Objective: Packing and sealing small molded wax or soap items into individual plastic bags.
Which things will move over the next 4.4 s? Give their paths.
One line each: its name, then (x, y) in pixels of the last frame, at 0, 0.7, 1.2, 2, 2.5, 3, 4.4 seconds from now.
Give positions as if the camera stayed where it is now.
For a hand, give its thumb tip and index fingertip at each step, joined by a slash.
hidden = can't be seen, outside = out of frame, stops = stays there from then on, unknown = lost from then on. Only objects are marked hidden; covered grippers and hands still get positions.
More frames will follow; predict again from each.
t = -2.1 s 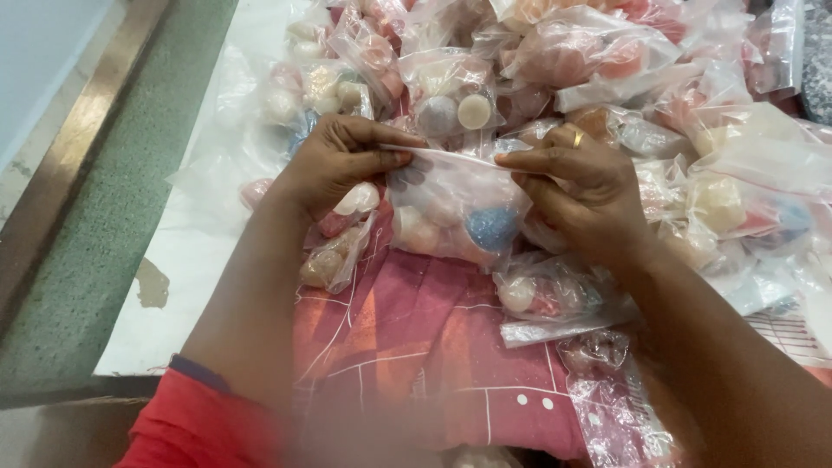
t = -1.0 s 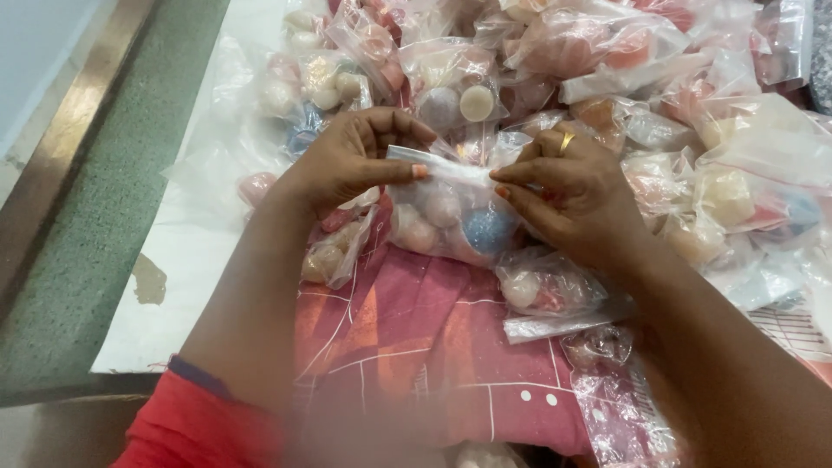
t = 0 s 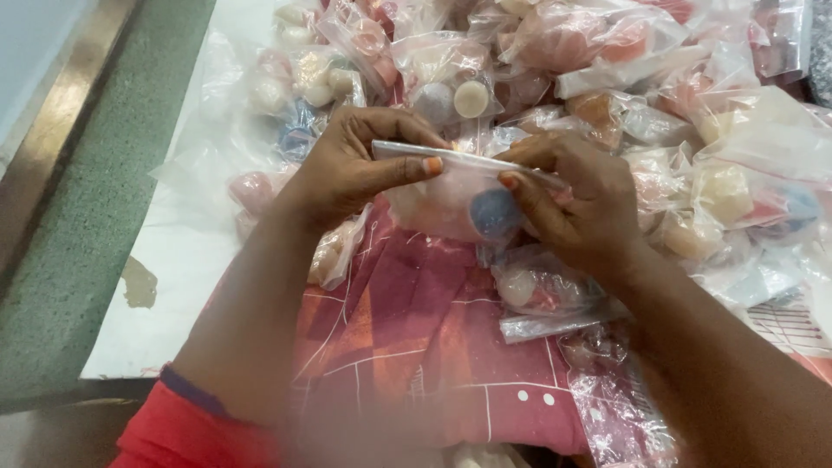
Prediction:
clear zip bag with blue, pink and cream molded pieces: (460, 198) (476, 170) (470, 179) (461, 184) (442, 176) (493, 138) (324, 275)
left hand: (434, 175)/(441, 159) (448, 127)/(462, 121) (441, 152)/(454, 131) (417, 164)/(429, 142) (412, 138)/(423, 124) (382, 85)/(427, 91) (300, 262)/(319, 249)
right hand: (504, 179)/(514, 175) (521, 155)/(517, 139) (531, 159)/(512, 138) (520, 182)/(483, 159) (463, 252)/(467, 146) (489, 194)/(505, 111) (381, 298)/(369, 226)

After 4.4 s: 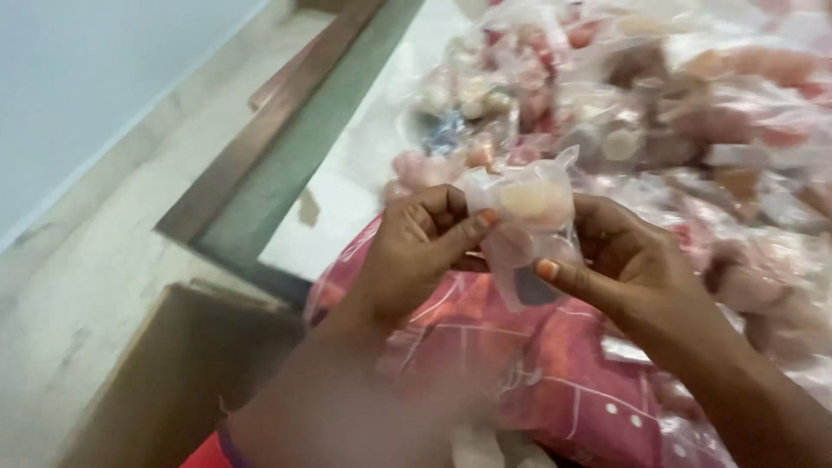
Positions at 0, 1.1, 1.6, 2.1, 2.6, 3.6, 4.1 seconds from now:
clear zip bag with blue, pink and cream molded pieces: (526, 231) (345, 394) (324, 392) hidden hidden hidden hidden
clear zip bag with grey, white and pink molded pieces: (607, 137) (607, 137) (607, 137) (607, 137) (697, 147) (731, 200) (718, 207)
left hand: (487, 219)/(495, 215) (348, 386)/(347, 394) (332, 396)/(324, 382) (400, 332)/(403, 272) (669, 145)/(680, 106) (714, 184)/(724, 148) (708, 134)/(691, 173)
right hand: (549, 268)/(539, 208) (334, 374)/(333, 369) (314, 373)/(311, 376) (426, 310)/(401, 289) (781, 187)/(779, 179) (825, 166)/(804, 161) outside

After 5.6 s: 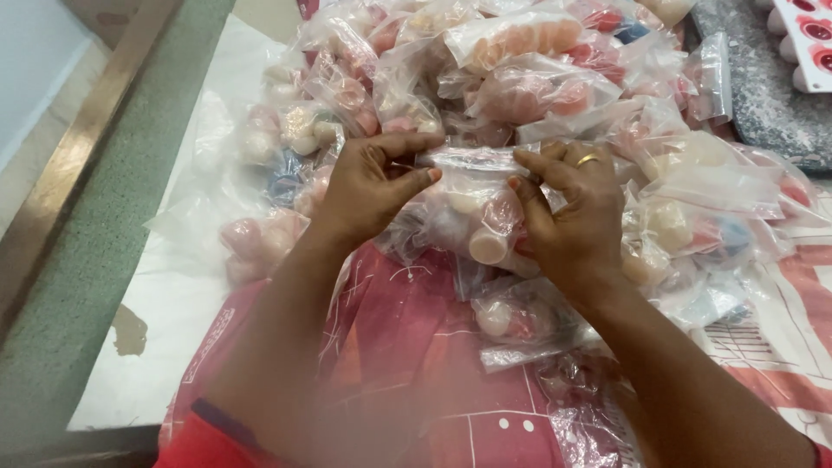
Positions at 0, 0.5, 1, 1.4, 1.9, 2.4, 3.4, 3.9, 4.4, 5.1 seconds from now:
clear zip bag with grey, white and pink molded pieces: (476, 212) (477, 206) (469, 208) (470, 210) (472, 217) (471, 215) (470, 207) (468, 199) (492, 187) (490, 179)
left hand: (437, 175)/(442, 141) (436, 158)/(443, 157) (443, 156)/(435, 122) (457, 169)/(452, 132) (468, 178)/(467, 135) (469, 176)/(465, 139) (453, 155)/(446, 130) (439, 145)/(431, 128) (476, 191)/(459, 124) (463, 184)/(448, 139)
right hand: (514, 182)/(516, 154) (517, 171)/(529, 176) (496, 188)/(503, 164) (494, 186)/(504, 190) (488, 190)/(495, 188) (484, 189)/(512, 195) (505, 174)/(516, 194) (464, 225)/(492, 152) (496, 186)/(521, 128) (479, 207)/(513, 119)

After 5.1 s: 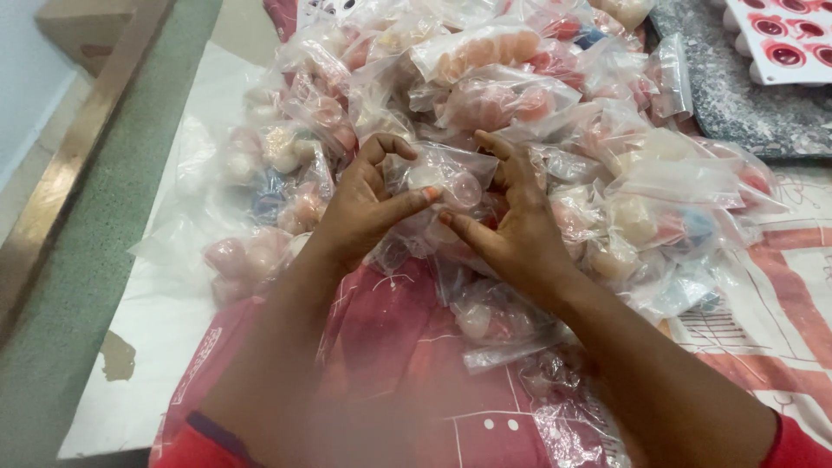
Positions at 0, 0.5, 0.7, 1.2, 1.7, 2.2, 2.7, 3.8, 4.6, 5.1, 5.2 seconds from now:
clear zip bag with grey, white and pink molded pieces: (452, 192) (445, 205) (438, 218) (435, 218) (434, 219) (436, 218) (435, 218) (431, 213) (440, 215) stops
left hand: (429, 199)/(412, 156) (412, 178)/(417, 164) (417, 192)/(421, 172) (411, 175)/(405, 142) (402, 168)/(406, 172) (401, 162)/(407, 161) (406, 168)/(411, 169) (404, 163)/(413, 170) (407, 175)/(406, 156) (410, 176)/(412, 150) (406, 172)/(410, 149)
right hand: (445, 219)/(472, 134) (455, 207)/(476, 145) (472, 190)/(484, 144) (463, 200)/(468, 167) (458, 205)/(464, 167) (462, 203)/(466, 178) (457, 207)/(454, 181) (458, 199)/(491, 219) (479, 182)/(485, 195) (467, 197)/(471, 171) (467, 194)/(469, 175)

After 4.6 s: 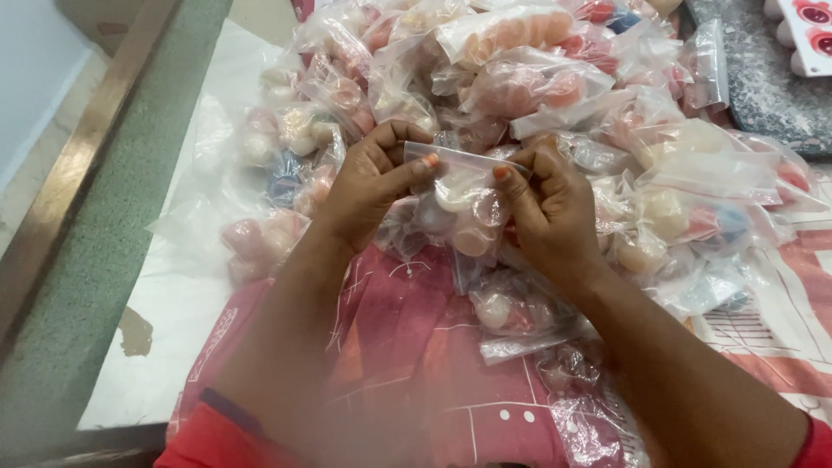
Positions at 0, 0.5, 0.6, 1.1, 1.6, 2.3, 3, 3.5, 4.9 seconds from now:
left hand: (428, 161)/(426, 141) (430, 162)/(432, 136) (427, 157)/(431, 134) (417, 147)/(419, 131) (428, 169)/(435, 153) (433, 178)/(450, 153) (430, 177)/(418, 173) (418, 160)/(418, 169) (460, 200)/(458, 138)
right hand: (502, 169)/(507, 183) (489, 185)/(494, 158) (490, 181)/(492, 162) (484, 191)/(483, 181) (486, 191)/(479, 172) (491, 190)/(474, 154) (486, 181)/(498, 185) (492, 178)/(499, 178) (513, 157)/(511, 169)

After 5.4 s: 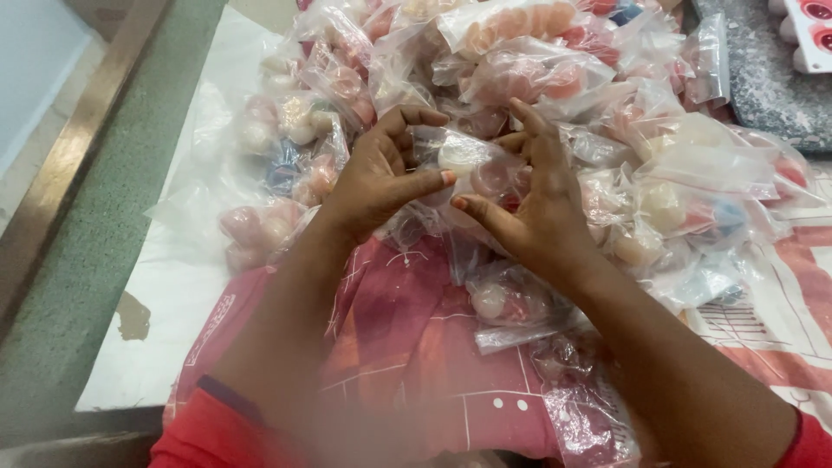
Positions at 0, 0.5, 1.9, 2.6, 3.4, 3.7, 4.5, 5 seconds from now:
clear zip bag with grey, white and pink molded pieces: (468, 179) (463, 178) (316, 258) (324, 246) (317, 244) stops
left hand: (446, 177)/(443, 118) (445, 177)/(440, 121) (305, 260)/(291, 216) (311, 242)/(292, 203) stops
right hand: (454, 207)/(514, 99) (475, 193)/(508, 136) (330, 275)/(337, 231) (344, 248)/(353, 211) (334, 251)/(339, 210) (336, 253)/(342, 210) (334, 257)/(340, 213) (334, 256)/(333, 216)

